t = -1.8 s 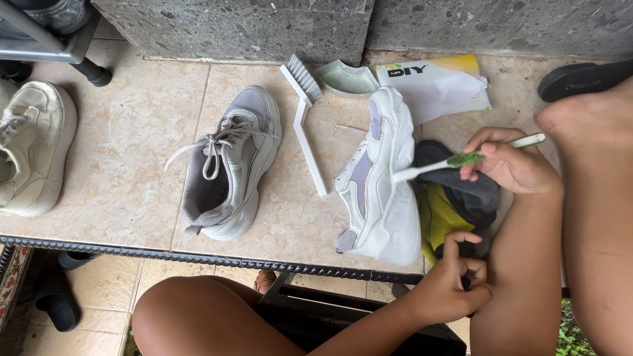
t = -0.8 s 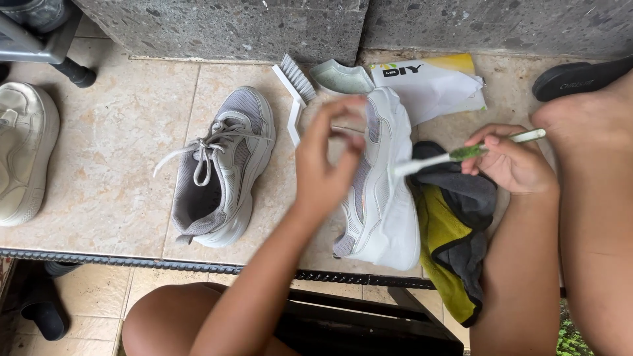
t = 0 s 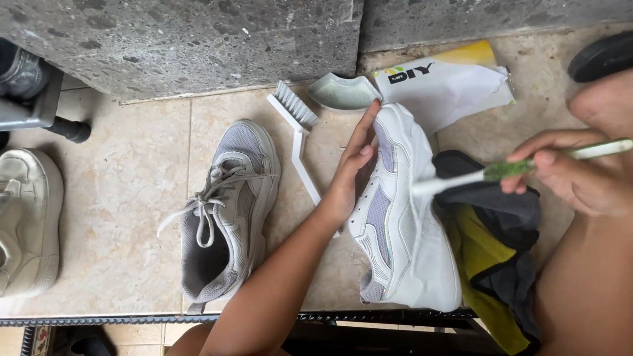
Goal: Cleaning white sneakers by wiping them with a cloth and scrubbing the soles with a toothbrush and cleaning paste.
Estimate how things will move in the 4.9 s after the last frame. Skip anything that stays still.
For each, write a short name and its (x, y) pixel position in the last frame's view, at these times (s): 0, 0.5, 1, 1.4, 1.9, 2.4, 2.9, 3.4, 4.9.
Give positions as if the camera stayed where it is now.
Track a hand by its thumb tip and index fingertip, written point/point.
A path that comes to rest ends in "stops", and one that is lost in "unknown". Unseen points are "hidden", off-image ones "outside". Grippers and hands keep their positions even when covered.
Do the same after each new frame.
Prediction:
green and white toothbrush: (520, 167) (531, 162) (535, 140) (533, 139) (539, 152) (541, 139) (543, 149) (538, 141) (522, 160)
left hand: (370, 148)/(377, 103) (370, 147)/(380, 101) (373, 148)/(382, 101) (372, 148)/(383, 102) (372, 149)/(385, 103) (374, 149)/(385, 103) (376, 151)/(384, 101) (381, 158)/(386, 105) (384, 161)/(387, 106)
right hand: (538, 164)/(512, 161) (556, 125)/(520, 153) (573, 109)/(531, 133) (572, 107)/(529, 131) (575, 110)/(540, 146) (585, 100)/(541, 132) (576, 105)/(539, 138) (574, 102)/(537, 131) (541, 128)/(519, 146)

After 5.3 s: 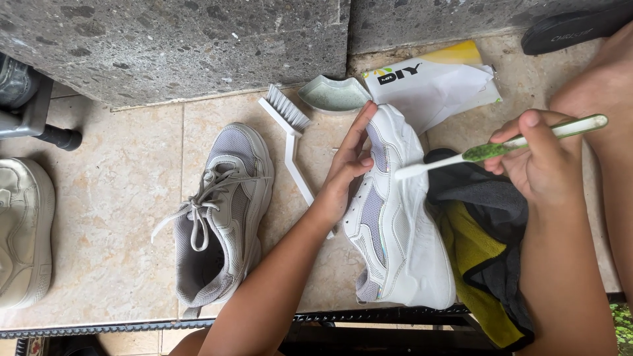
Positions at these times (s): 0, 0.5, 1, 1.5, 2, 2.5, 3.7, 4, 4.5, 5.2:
green and white toothbrush: (500, 148) (501, 165) (491, 176) (470, 211) (471, 185) (446, 222) (479, 182) (472, 192) (470, 216) (508, 176)
right hand: (524, 115)/(504, 140) (516, 131)/(495, 151) (495, 140)/(483, 165) (465, 187)/(462, 207) (467, 154)/(464, 175) (436, 192)/(435, 214) (480, 150)/(476, 170) (472, 163)/(469, 183) (462, 181)/(465, 208) (520, 126)/(513, 163)

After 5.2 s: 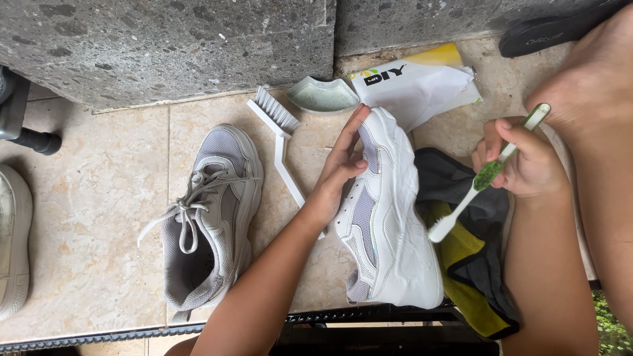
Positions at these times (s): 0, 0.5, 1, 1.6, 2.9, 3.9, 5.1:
green and white toothbrush: (491, 172) (480, 165) (472, 166) (469, 166) (484, 161) (493, 131) (495, 131)
white sneaker without laces: (389, 213) (390, 211) (390, 212) (390, 212) (391, 212) (391, 212) (397, 226)
left hand: (364, 164)/(366, 111) (364, 164)/(366, 111) (364, 163)/(367, 110) (364, 163)/(367, 110) (366, 163)/(367, 110) (366, 162)/(367, 110) (373, 172)/(385, 116)
right hand: (500, 123)/(495, 159) (488, 119)/(485, 150) (476, 128)/(467, 147) (470, 136)/(472, 132) (496, 126)/(486, 122) (522, 97)/(517, 90) (514, 101)/(509, 93)

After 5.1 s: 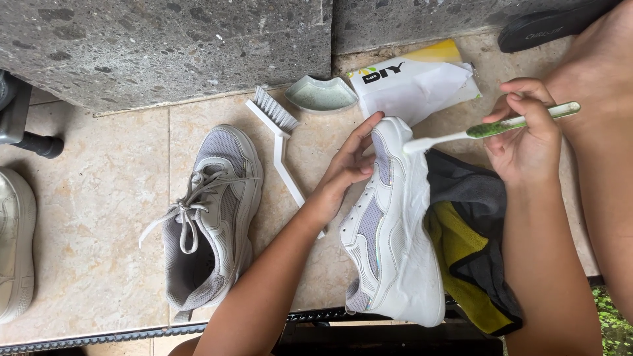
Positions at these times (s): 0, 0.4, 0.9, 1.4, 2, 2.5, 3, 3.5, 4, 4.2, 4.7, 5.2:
green and white toothbrush: (493, 129) (475, 93) (400, 102) (401, 100) (413, 87) (483, 105) (487, 108) (483, 98) (487, 98) (485, 96) (491, 96) (475, 99)
left hand: (370, 171)/(381, 115) (377, 172)/(386, 118) (379, 173)/(385, 117) (379, 174)/(386, 117) (380, 177)/(389, 118) (375, 174)/(385, 119) (376, 175)/(386, 120) (378, 175)/(387, 119) (384, 181)/(388, 121) (392, 180)/(383, 117) (395, 181)/(385, 127) (398, 182)/(393, 131)
right hand: (511, 98)/(506, 90) (510, 80)/(502, 85) (436, 100)/(429, 98) (440, 98)/(432, 96) (457, 88)/(450, 85) (514, 74)/(513, 85) (509, 83)/(514, 83) (504, 83)/(511, 80) (506, 79)/(512, 81) (504, 80)/(509, 78) (515, 74)/(518, 73) (497, 77)/(494, 84)

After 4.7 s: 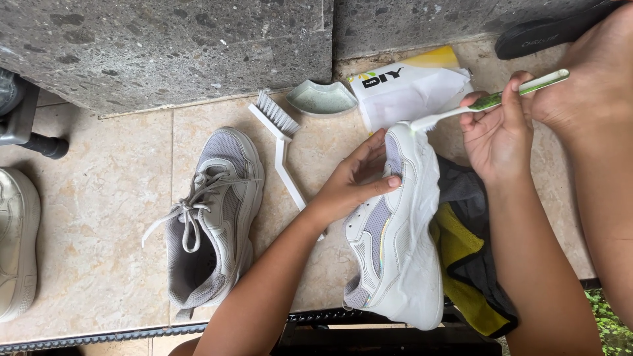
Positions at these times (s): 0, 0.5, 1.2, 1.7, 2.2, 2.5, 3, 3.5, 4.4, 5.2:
green and white toothbrush: (490, 101) (474, 104) (472, 103) (470, 106) (497, 113) (506, 111) (504, 112) (510, 123) stops
right hand: (512, 80)/(515, 79) (494, 83)/(492, 89) (489, 86)/(491, 90) (485, 90)/(492, 96) (505, 91)/(522, 98) (513, 89)/(528, 97) (506, 94)/(524, 91) (514, 96)/(521, 96) (519, 89)/(532, 76) (517, 93)/(529, 72)

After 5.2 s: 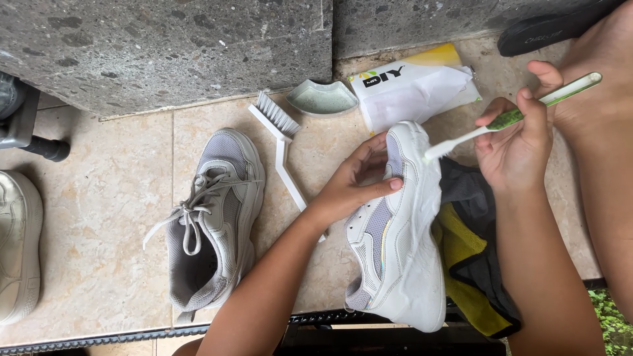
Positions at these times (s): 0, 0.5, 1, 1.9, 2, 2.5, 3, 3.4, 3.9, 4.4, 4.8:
green and white toothbrush: (512, 117) (500, 108) (504, 109) (512, 110) (512, 121) (509, 119) (514, 116) (515, 118) (521, 116) (520, 124) (505, 128)
right hand: (520, 90)/(533, 68) (514, 86)/(526, 73) (518, 84)/(531, 73) (517, 84)/(537, 71) (515, 93)/(525, 86) (510, 92)/(523, 74) (520, 87)/(536, 71) (519, 88)/(531, 79) (526, 87)/(540, 72) (522, 97)/(531, 83) (510, 104)/(508, 91)

